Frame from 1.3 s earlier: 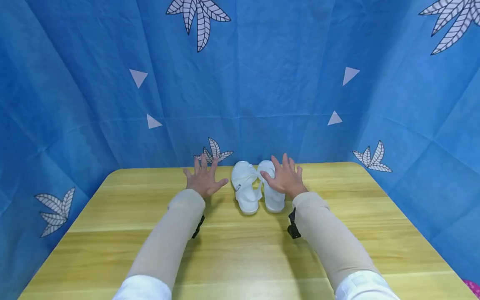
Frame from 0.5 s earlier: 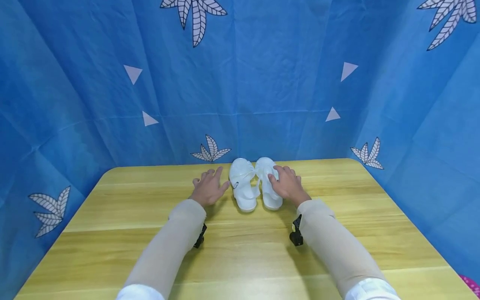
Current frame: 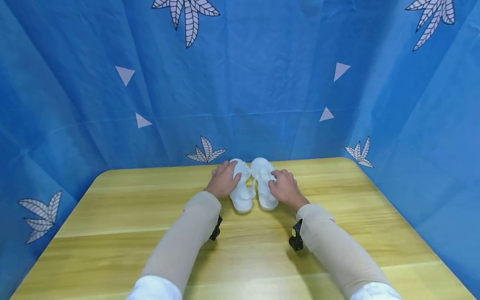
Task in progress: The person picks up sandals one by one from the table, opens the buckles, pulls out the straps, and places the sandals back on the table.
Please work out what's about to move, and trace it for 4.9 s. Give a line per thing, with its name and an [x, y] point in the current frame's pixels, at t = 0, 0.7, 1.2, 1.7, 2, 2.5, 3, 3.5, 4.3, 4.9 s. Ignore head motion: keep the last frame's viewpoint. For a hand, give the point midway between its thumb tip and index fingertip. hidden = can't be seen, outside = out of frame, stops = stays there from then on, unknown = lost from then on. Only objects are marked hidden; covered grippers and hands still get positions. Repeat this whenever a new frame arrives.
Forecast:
white sandal: [264, 184] [267, 186] [271, 192] [274, 210] [275, 223] [277, 235] stops
left hand: [241, 167] [267, 166] [272, 174] [273, 195] [272, 208] [273, 218] [290, 234] [285, 242] stops
right hand: [271, 176] [272, 182] [276, 190] [282, 209] [284, 224] [290, 236] [293, 242] [293, 244] [290, 242] [288, 242]

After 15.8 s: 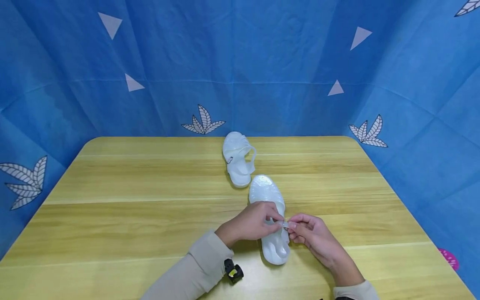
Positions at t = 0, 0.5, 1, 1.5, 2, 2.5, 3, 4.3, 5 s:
left hand: [284, 224] [284, 225] [285, 225] [285, 225] [283, 225] [281, 224] [280, 221] [265, 220] [268, 233]

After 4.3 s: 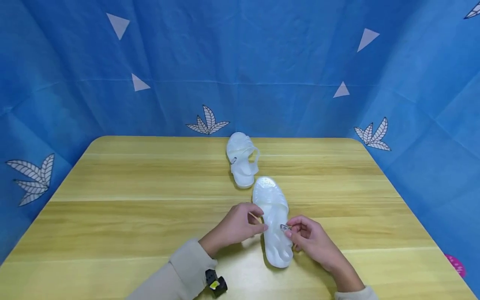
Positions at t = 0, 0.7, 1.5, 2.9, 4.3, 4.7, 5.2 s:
white sandal: [275, 222] [276, 221] [278, 209] [273, 177] [271, 165] stops
left hand: [268, 221] [271, 234] [272, 219] [272, 185] [270, 171] stops
right hand: [286, 229] [287, 231] [288, 217] [283, 182] [280, 169] stops

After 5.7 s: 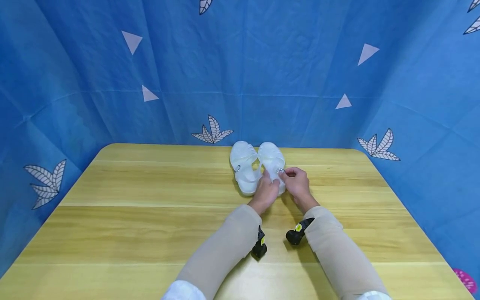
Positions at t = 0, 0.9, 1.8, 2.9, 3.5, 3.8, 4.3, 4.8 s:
white sandal: [245, 167] [245, 167] [245, 167] [244, 168] [243, 169] [243, 171] [242, 176] [241, 184]
left hand: [271, 173] [271, 179] [262, 169] [240, 163] [241, 167] [239, 170] [238, 176] [237, 185]
right hand: [282, 173] [283, 173] [287, 164] [261, 155] [254, 155] [255, 156] [257, 163] [260, 172]

